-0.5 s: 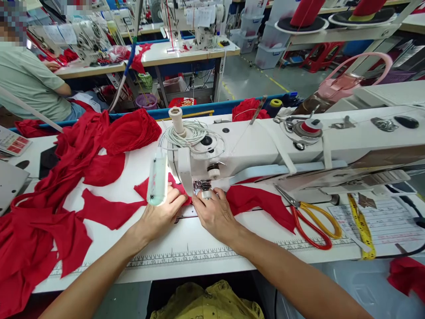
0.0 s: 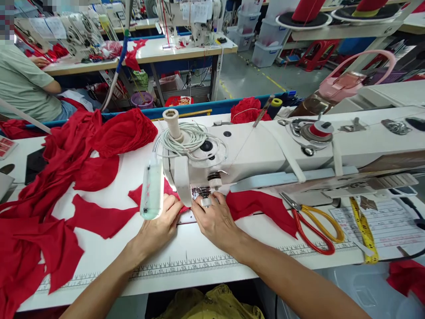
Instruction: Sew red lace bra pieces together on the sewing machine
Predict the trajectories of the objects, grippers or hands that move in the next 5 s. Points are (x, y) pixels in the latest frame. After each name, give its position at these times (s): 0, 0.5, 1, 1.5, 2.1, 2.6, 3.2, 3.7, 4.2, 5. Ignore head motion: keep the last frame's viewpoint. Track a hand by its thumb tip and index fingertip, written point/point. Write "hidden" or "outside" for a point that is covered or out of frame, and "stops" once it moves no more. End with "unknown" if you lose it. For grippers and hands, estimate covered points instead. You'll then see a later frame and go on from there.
red lace bra piece: (174, 195) (194, 201) (194, 201) (197, 205) (186, 202) (185, 199) (191, 202) (189, 204) (188, 207) (190, 212)
left hand: (174, 207)/(184, 206) (174, 210)/(185, 209) (172, 214)/(184, 207) (179, 211)/(189, 203) (171, 215)/(189, 203) (169, 210)/(187, 198) (173, 208)/(186, 204) (168, 211)/(183, 204) (171, 206)/(186, 205) (174, 212)/(189, 205)
right hand: (200, 207)/(193, 207) (198, 207)/(193, 206) (199, 206)/(195, 210) (201, 204)/(199, 207) (199, 206)/(192, 204) (199, 208)/(189, 198) (216, 225)/(211, 206) (221, 219)/(200, 218) (202, 218)/(190, 216) (205, 218)/(192, 217)

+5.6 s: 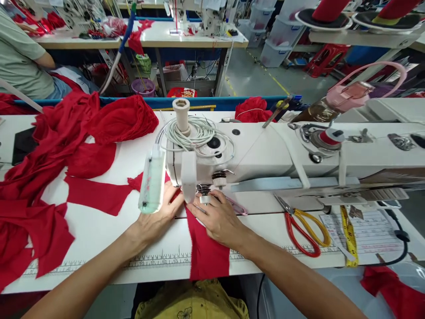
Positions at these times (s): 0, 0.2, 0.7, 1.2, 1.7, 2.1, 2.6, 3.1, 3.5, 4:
red lace bra piece: (190, 213) (188, 212) (189, 216) (186, 207) (187, 204) (188, 213) (185, 213) (186, 214) (183, 213) (182, 212)
left hand: (170, 199)/(181, 195) (169, 202)/(176, 204) (173, 204)/(184, 203) (166, 206)/(183, 199) (175, 211)/(188, 203) (170, 204)/(186, 195) (173, 203)/(183, 201) (173, 206)/(185, 200) (167, 204)/(178, 202) (173, 203)/(184, 202)
right hand: (205, 213)/(188, 206) (204, 215)/(186, 210) (200, 218)/(187, 217) (204, 217)/(187, 216) (204, 218)/(188, 216) (206, 215)/(186, 207) (201, 218)/(186, 214) (201, 216)/(187, 212) (202, 215)/(187, 215) (198, 220)/(186, 218)

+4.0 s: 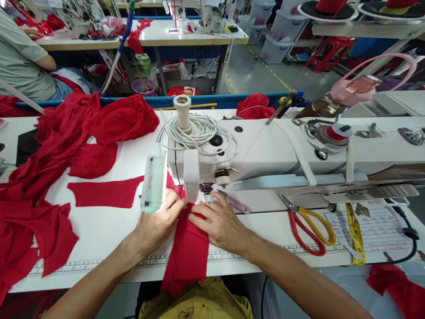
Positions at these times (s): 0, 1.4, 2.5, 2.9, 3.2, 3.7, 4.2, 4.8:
red lace bra piece: (185, 211) (182, 196) (178, 191) (173, 186) (172, 184) (172, 187) (171, 181) (149, 175)
left hand: (175, 203)/(186, 201) (181, 207)/(187, 201) (177, 203)/(187, 196) (177, 201)/(186, 198) (177, 203)/(187, 202) (176, 212)/(189, 205) (174, 203)/(187, 195) (176, 195)/(183, 189)
right hand: (201, 219)/(189, 217) (204, 219)/(185, 217) (207, 220)/(187, 214) (203, 217)/(184, 211) (201, 215)/(186, 213) (208, 208)/(195, 206) (206, 203)/(200, 204) (209, 194)/(205, 193)

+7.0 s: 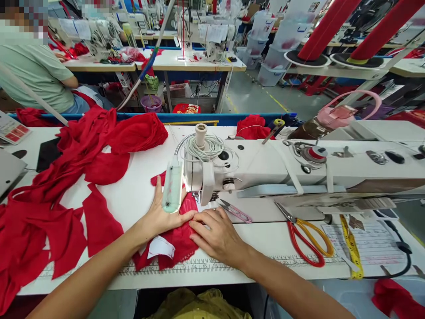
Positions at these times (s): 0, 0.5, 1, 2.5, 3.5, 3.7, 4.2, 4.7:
red lace bra piece: (178, 235) (178, 237) (180, 236) (172, 229) (38, 240) (106, 200) (130, 238) outside
right hand: (192, 231)/(192, 227) (189, 236)/(190, 228) (192, 232)/(190, 222) (200, 223)/(194, 218) unknown

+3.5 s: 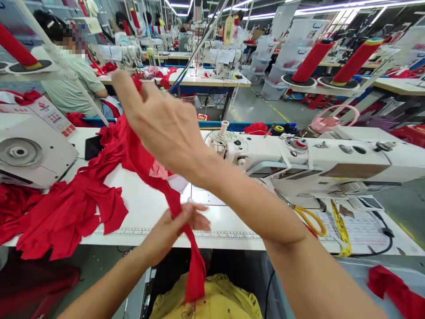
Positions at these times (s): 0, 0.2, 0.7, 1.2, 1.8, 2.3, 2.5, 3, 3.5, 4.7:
red lace bra piece: (151, 168) (158, 170) (170, 199) (199, 273) (224, 209) (224, 216) (226, 213) (226, 229) (230, 223) (231, 222)
left hand: (194, 208)/(206, 214) (175, 191)/(182, 193) (158, 245)/(161, 260) (177, 270)/(165, 294) (176, 207)/(180, 192) (207, 223)/(212, 206) (199, 212)/(206, 218) (201, 218)/(206, 217) (213, 199)/(209, 207) (220, 205)/(214, 212)
right hand: (151, 102)/(132, 99) (169, 188)/(162, 188) (155, 224)/(140, 238) (232, 288)/(213, 294) (262, 216)/(247, 203) (244, 224)/(230, 219) (256, 222)/(240, 218) (219, 207)/(217, 208) (224, 200)/(223, 202) (214, 197)/(217, 203)

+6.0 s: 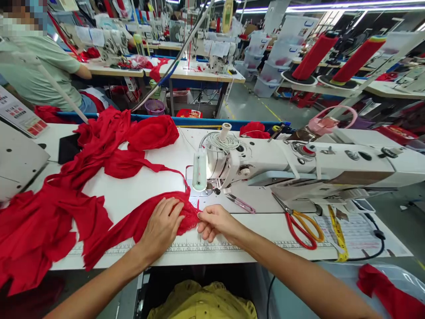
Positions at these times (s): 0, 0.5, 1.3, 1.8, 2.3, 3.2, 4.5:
red lace bra piece: (174, 213) (171, 223) (144, 222) (154, 237) (172, 241) stops
left hand: (179, 216)/(183, 206) (182, 199)/(184, 201) (150, 195)/(153, 203) (165, 204)/(169, 201) (174, 210)/(177, 204) (175, 212)/(176, 209) (171, 207)/(172, 197)
right hand: (193, 214)/(201, 224) (198, 204)/(192, 207) (170, 181)/(167, 183) (169, 197)/(170, 188) (176, 202)/(174, 192) (177, 203)/(176, 193) (174, 214)/(175, 193)

